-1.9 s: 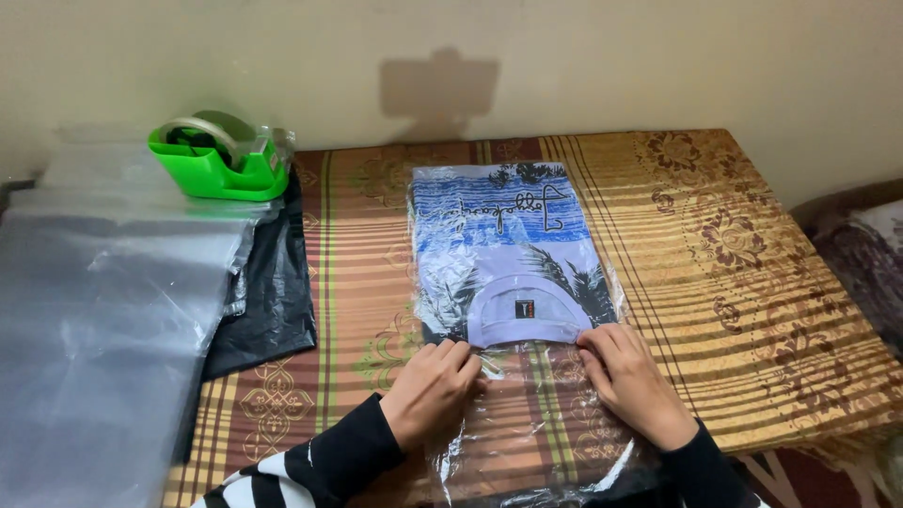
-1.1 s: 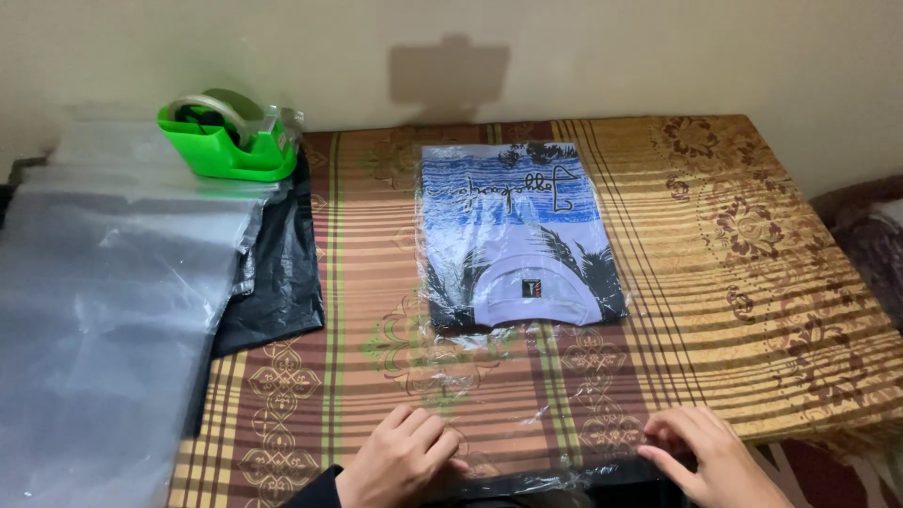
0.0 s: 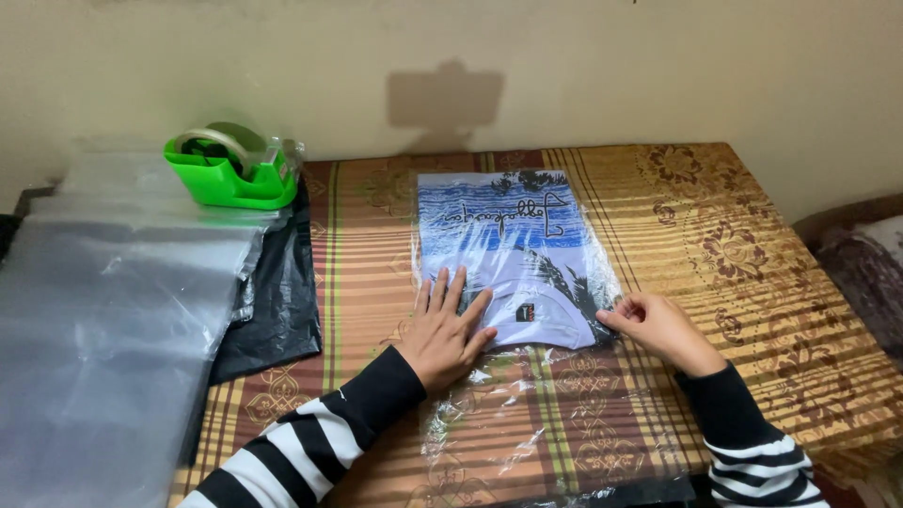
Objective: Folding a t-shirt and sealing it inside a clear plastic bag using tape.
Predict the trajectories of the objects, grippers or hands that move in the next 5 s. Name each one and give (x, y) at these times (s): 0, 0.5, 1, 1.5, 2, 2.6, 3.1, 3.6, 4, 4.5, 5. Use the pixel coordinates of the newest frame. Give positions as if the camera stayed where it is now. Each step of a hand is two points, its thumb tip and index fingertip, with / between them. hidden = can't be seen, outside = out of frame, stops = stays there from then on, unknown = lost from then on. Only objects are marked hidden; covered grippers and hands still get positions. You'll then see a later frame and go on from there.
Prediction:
folded palm-print t-shirt in clear plastic bag: (511, 271) (514, 268) (512, 264) (525, 270) (639, 117) (482, 279) (496, 283) (498, 283) (492, 280) stops
left hand: (495, 330)/(489, 293) (497, 331)/(491, 292) (498, 330)/(492, 292) (464, 314)/(450, 254) (385, 302)/(369, 257) (431, 335)/(414, 292) (463, 414)/(465, 407) (440, 457)/(463, 450) (513, 448)/(544, 427) (519, 454)/(545, 424) (519, 429)/(528, 395)
right hand: (601, 319)/(618, 327) (605, 309)/(614, 317) (597, 302)/(598, 310) (619, 256)/(617, 260) (633, 144)/(616, 110) (534, 333)/(538, 292) (628, 358)/(623, 357) (640, 438)/(623, 417) (615, 330)/(599, 313) (606, 331)/(590, 311) (577, 275)/(574, 252)

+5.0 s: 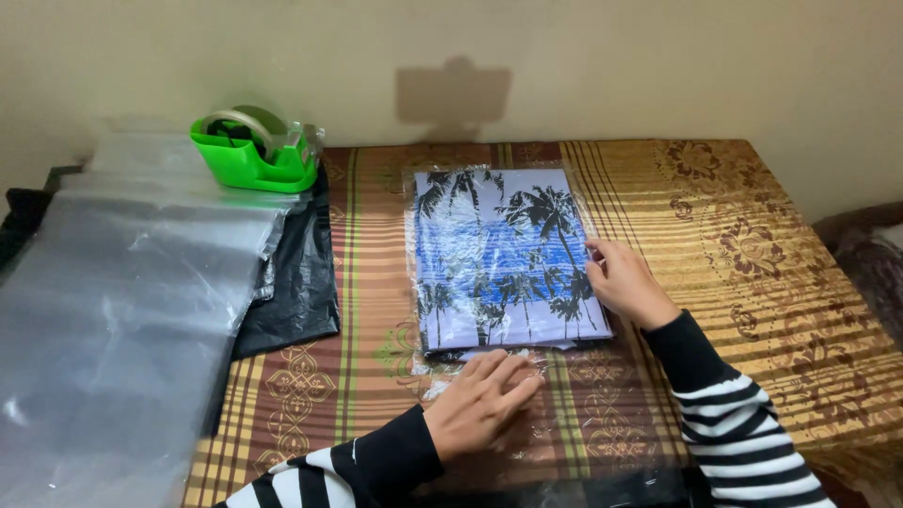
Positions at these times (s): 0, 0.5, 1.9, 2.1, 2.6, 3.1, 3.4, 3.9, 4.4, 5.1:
folded palm-print t-shirt in clear plastic bag: (504, 262) (503, 260) (507, 257) (507, 257) (503, 262) (497, 281) stops
left hand: (528, 411)/(538, 379) (502, 394)/(526, 357) (379, 394)/(406, 361) (412, 400)/(388, 340) (416, 435)/(461, 415) (397, 496)/(416, 427) (391, 477)/(410, 452) (395, 280)/(398, 287) (385, 339)/(376, 356) (392, 359)/(389, 369)
right hand: (589, 264)/(586, 242) (589, 246)/(581, 224) (679, 405)/(669, 366) (667, 424)/(675, 357) (684, 423)/(634, 389) (663, 472)/(626, 418) (664, 481)/(625, 459) (626, 284)/(609, 289) (639, 342)/(631, 343) (620, 357)/(615, 362)

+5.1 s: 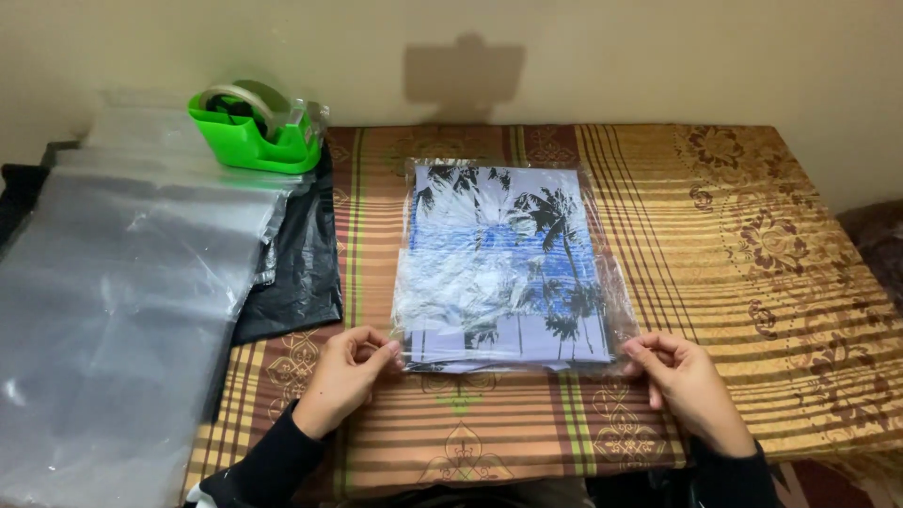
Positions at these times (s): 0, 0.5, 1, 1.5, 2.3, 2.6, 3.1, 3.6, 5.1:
left hand: (399, 343)/(396, 353) (399, 326)/(394, 327) (404, 268)/(402, 266) (382, 386)/(407, 378) (502, 200)/(498, 173) (501, 204)/(496, 178) (499, 205)/(495, 181) (493, 198)/(481, 160) (474, 242)/(467, 234)
right hand: (630, 347)/(625, 352) (627, 326)/(621, 331) (612, 268)/(612, 272) (700, 321)/(669, 332) (503, 204)/(511, 170) (501, 203)/(509, 174) (503, 206)/(507, 178) (515, 210)/(512, 178) (560, 358)/(554, 350)

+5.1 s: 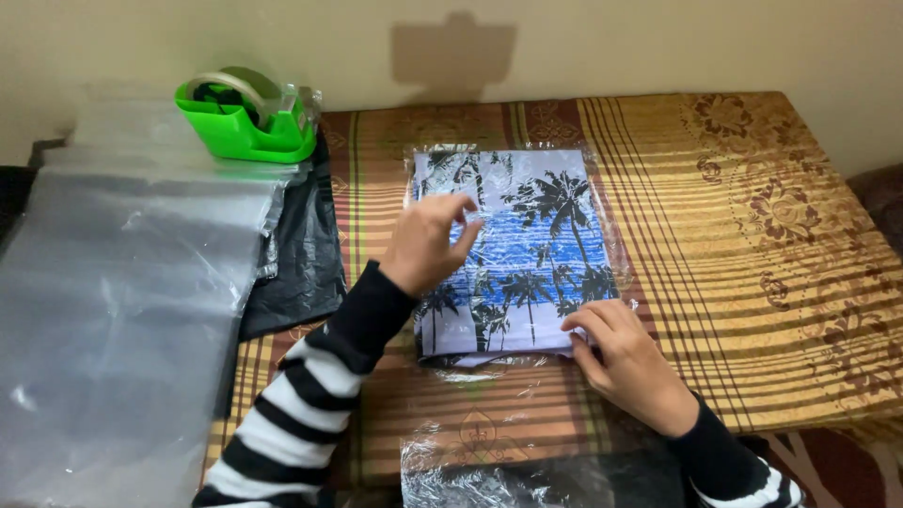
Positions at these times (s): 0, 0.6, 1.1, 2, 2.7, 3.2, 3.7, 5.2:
folded palm-print t-shirt in clear plastic bag: (511, 257) (511, 259) (515, 261) (511, 256) (508, 252) (510, 248) (510, 252) (499, 284)
left hand: (479, 227)/(471, 219) (443, 388)/(449, 389) (418, 401)/(430, 391) (421, 424)/(451, 388) (405, 298)/(410, 315) (412, 347)/(405, 356) (407, 345)/(396, 356) (527, 374)/(524, 322)
right hand: (571, 342)/(565, 334) (584, 378)/(570, 366) (630, 418)/(615, 401) (641, 427)/(624, 362) (619, 289)/(624, 323) (647, 336)/(645, 344) (644, 335)/(646, 348) (582, 320)/(570, 285)

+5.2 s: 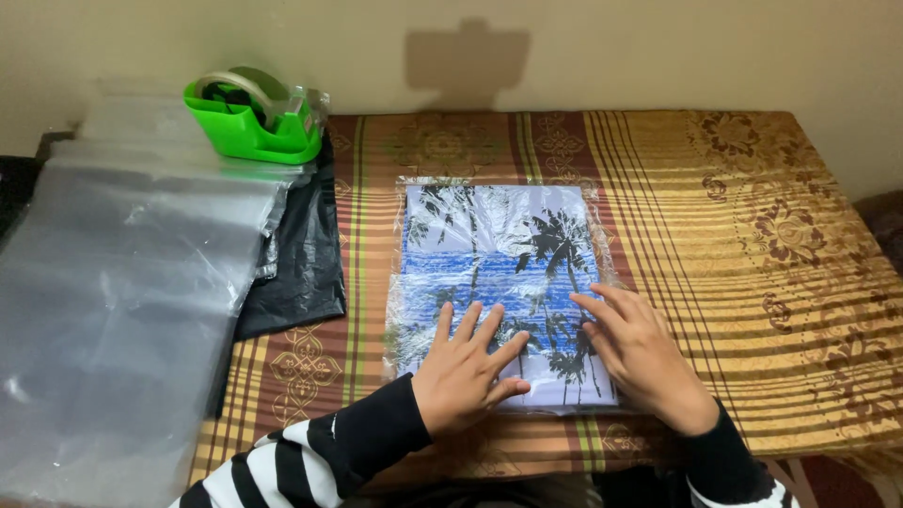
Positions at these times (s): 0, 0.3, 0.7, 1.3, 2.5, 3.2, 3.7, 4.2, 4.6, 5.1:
green tape dispenser: (254, 124) (254, 124) (254, 124) (252, 121) (292, 139) stops
left hand: (529, 386)/(527, 332) (532, 367)/(522, 316) (532, 351)/(515, 304) (535, 365)/(531, 323) (520, 356)/(516, 342) (514, 361)/(505, 356) (513, 355)/(511, 350) (516, 354)/(504, 354) (516, 358)/(509, 351) (517, 358)/(510, 347)
right hand: (586, 332)/(575, 296) (584, 309)/(576, 284) (575, 246)/(580, 225) (303, 141)/(308, 87) (333, 119)/(339, 137) (335, 133)/(338, 134) (343, 124)/(345, 130) (353, 134)/(353, 139) (356, 137)/(359, 146) (355, 149)/(355, 155)

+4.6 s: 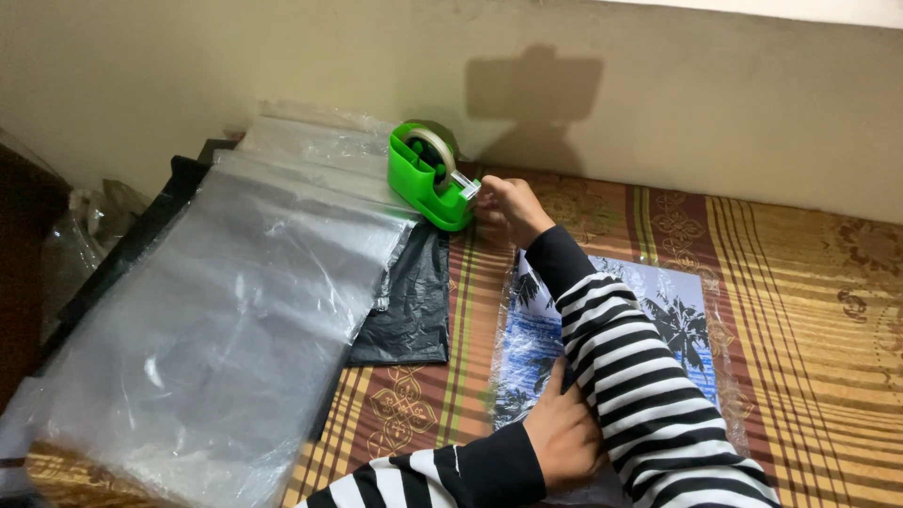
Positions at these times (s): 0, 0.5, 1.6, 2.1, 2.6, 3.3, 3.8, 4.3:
strip of clear tape: hidden (478, 197) (633, 259) (608, 340) (575, 341) stops
left hand: (610, 445)/(598, 434) (611, 446)/(600, 430) (623, 442)/(620, 393) stops
right hand: (481, 190)/(481, 198) (476, 200)/(473, 205) (630, 287)/(611, 244) (623, 354)/(603, 335) (622, 355)/(581, 342) (610, 356)/(583, 342) (591, 346)/(585, 294) (637, 312)/(665, 300)

